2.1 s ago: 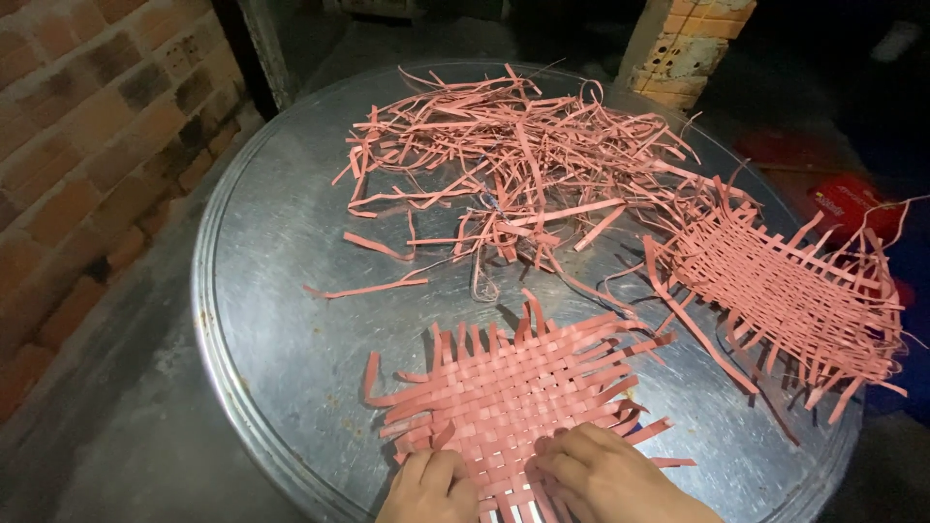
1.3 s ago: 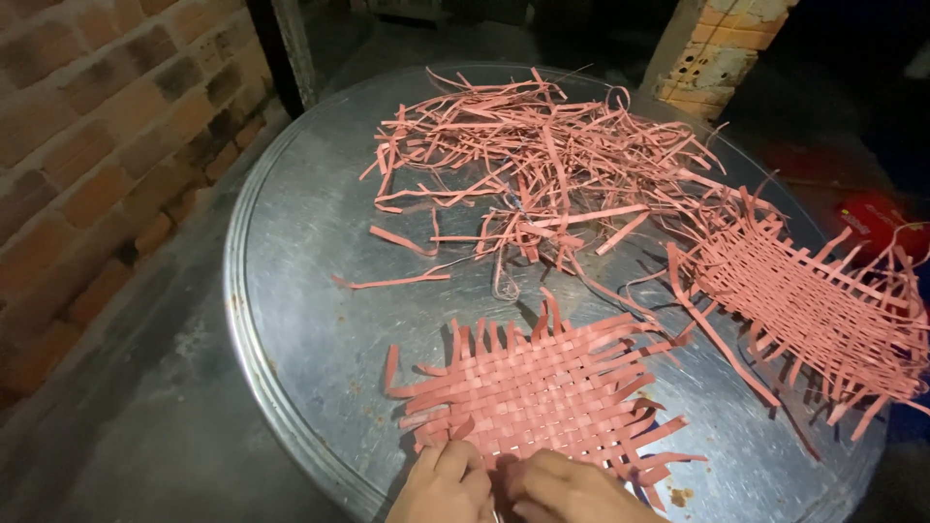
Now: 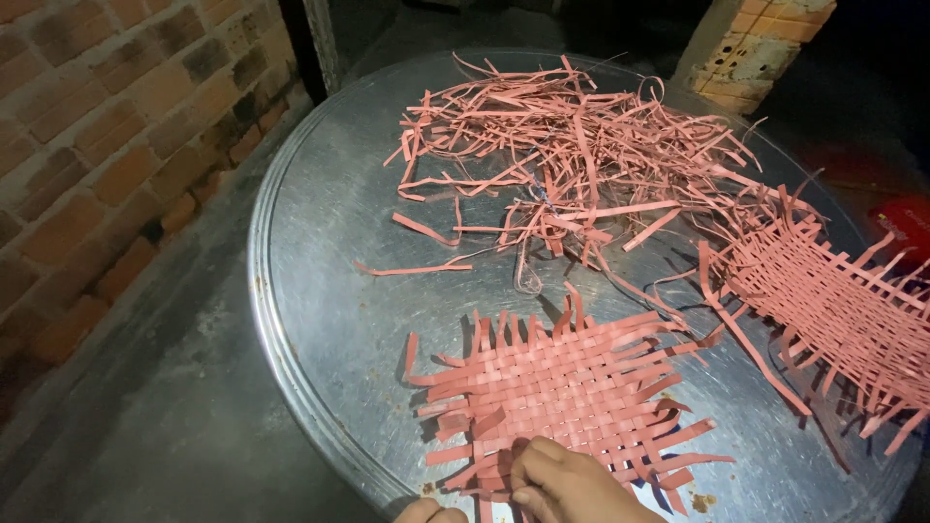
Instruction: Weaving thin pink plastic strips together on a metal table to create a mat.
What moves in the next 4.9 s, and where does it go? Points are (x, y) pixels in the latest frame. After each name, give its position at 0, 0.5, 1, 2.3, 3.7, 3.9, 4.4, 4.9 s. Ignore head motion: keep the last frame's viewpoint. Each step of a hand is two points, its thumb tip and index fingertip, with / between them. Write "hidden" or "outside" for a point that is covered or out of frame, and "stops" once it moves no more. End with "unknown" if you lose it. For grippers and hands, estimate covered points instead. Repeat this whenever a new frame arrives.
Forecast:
right hand: (516, 484)/(529, 493) (508, 485)/(518, 494) (521, 509)/(523, 519) (533, 498)/(524, 485) (572, 470)/(556, 446) (598, 492)/(570, 447) (589, 481)/(576, 438) (586, 482)/(580, 426)

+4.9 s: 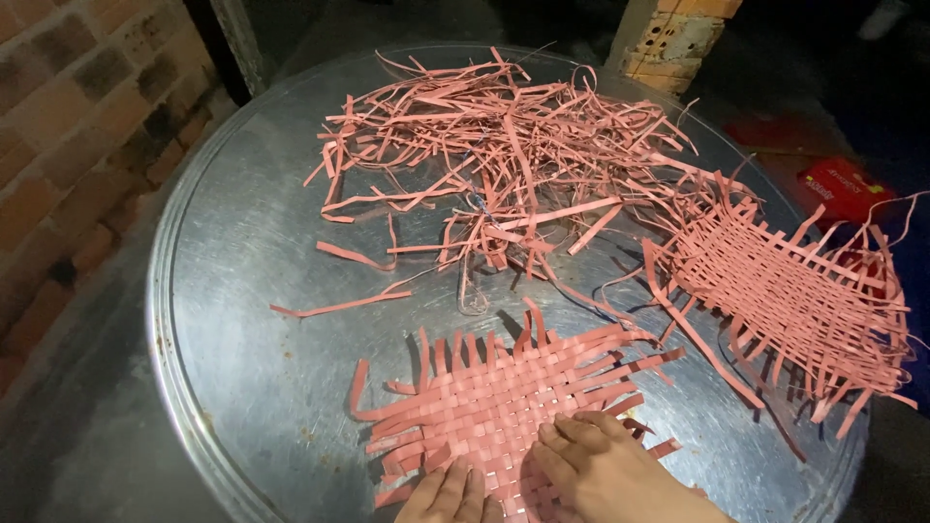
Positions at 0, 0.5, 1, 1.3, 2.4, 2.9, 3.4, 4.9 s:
left hand: (508, 520)/(489, 505) (505, 509)/(490, 501) (513, 475)/(502, 444) (525, 481)/(514, 466) (517, 475)/(508, 468) (515, 482)/(509, 444) (524, 482)/(506, 451) (508, 468)/(505, 440)
right hand: (549, 507)/(538, 448) (545, 497)/(544, 452) (588, 504)/(545, 435) (572, 497)/(545, 431) (578, 489)/(561, 421) (555, 479)/(552, 399) (561, 473)/(550, 402) (590, 502)/(534, 389)

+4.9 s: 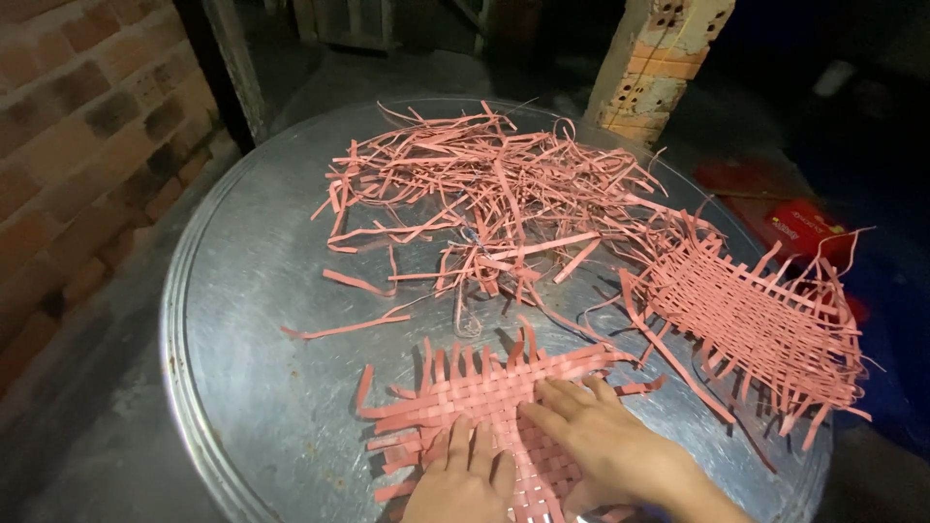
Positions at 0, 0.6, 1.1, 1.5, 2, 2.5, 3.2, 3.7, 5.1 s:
left hand: (501, 484)/(499, 457) (499, 469)/(499, 460) (492, 480)/(501, 454) (513, 457)/(490, 419) (491, 490)/(510, 443) (496, 471)/(511, 438) (496, 473)/(521, 420) (498, 466)/(522, 411) outside/(348, 505)
right hand: (580, 515)/(525, 406) (577, 504)/(542, 419) (554, 505)/(521, 396) (564, 500)/(529, 390) (555, 493)/(530, 406) (554, 480)/(536, 410) (558, 510)/(545, 418) (560, 513)/(524, 398) (656, 445)/(657, 442)

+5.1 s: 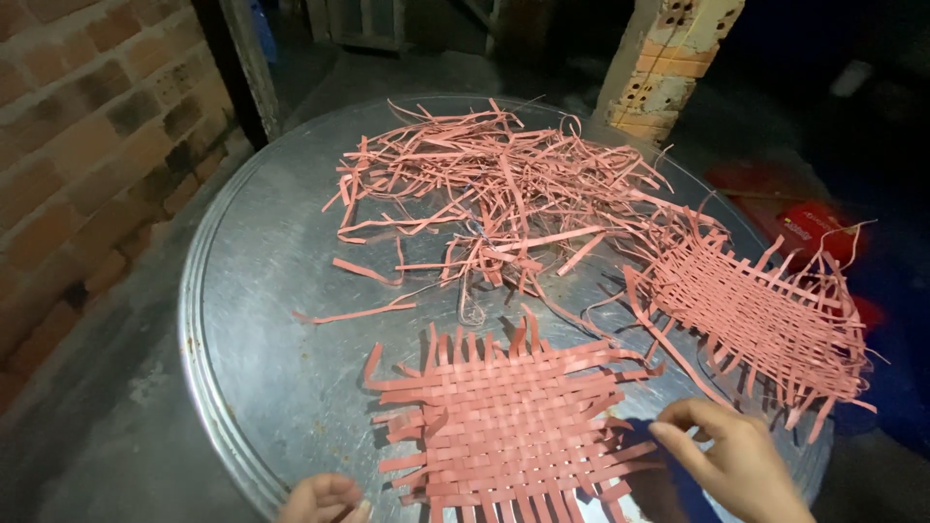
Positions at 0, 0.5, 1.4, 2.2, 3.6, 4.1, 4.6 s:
pink woven mat with wide strips: (503, 426) (502, 422) (486, 407) (487, 401) (480, 414) stops
long pink plastic strip: (674, 352) (674, 352) (674, 352) (674, 352) (674, 352) (674, 345) (677, 317)
left hand: (366, 506)/(358, 483) (410, 469)/(387, 433) (394, 447)/(378, 415) (390, 443)/(379, 410) unknown
right hand: (659, 430)/(660, 428) (596, 440)/(604, 422) (602, 425)/(600, 415) (613, 410)/(605, 399) (655, 284)/(660, 278) (630, 260)/(627, 263) (719, 224)/(726, 222)

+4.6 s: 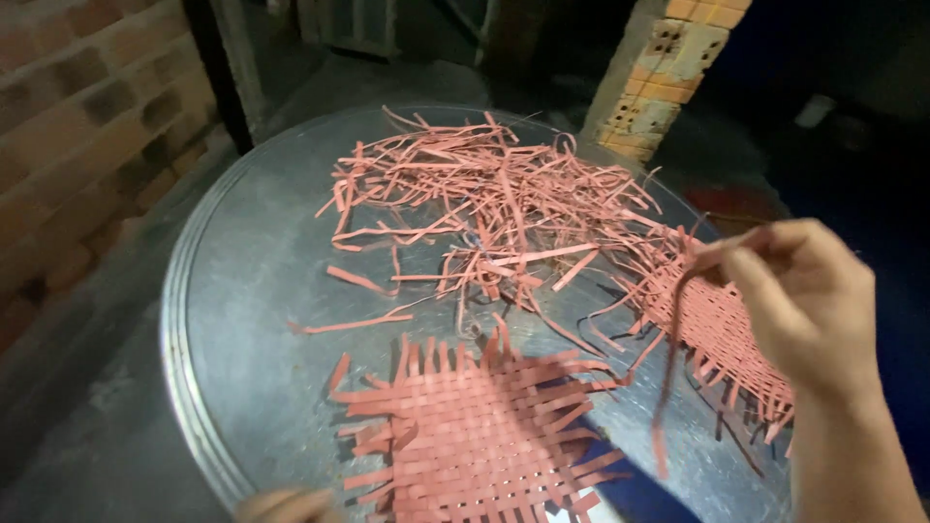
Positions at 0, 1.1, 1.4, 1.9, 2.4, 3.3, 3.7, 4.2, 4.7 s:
long pink plastic strip: (674, 341) (569, 433) (681, 379) outside outside (574, 513) (589, 511) (582, 522) (594, 522)
right hand: (727, 255)/(734, 254) (624, 448)/(598, 422) (712, 427)/(694, 425) outside outside outside/(602, 518) outside outside outside

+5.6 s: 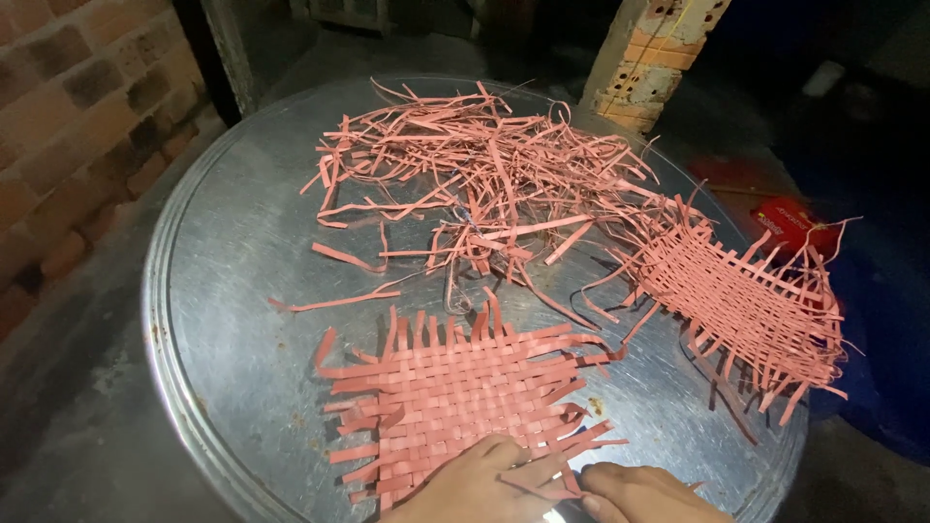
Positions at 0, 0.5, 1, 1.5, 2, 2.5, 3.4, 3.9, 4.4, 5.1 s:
long pink plastic strip: (567, 493) (551, 484) (548, 478) (539, 476) (533, 478) (543, 479) (539, 483) (539, 485) (519, 481) hidden
left hand: (534, 503)/(556, 497) (528, 498)/(544, 494) (527, 484)/(520, 479) (499, 507)/(489, 498) (457, 504)/(495, 495) (502, 502)/(497, 485) outside/(475, 522) (466, 521)/outside (461, 513)/(457, 520) (538, 494)/(543, 462)
right hand: (580, 503)/(600, 506) (578, 491)/(557, 478) (582, 501)/(560, 489) (578, 505)/(560, 487) (576, 514)/(559, 481) (577, 522)/(556, 488) (567, 505)/(562, 481) (582, 516)/(560, 486) (546, 507)/(529, 486) (532, 521)/(520, 486)

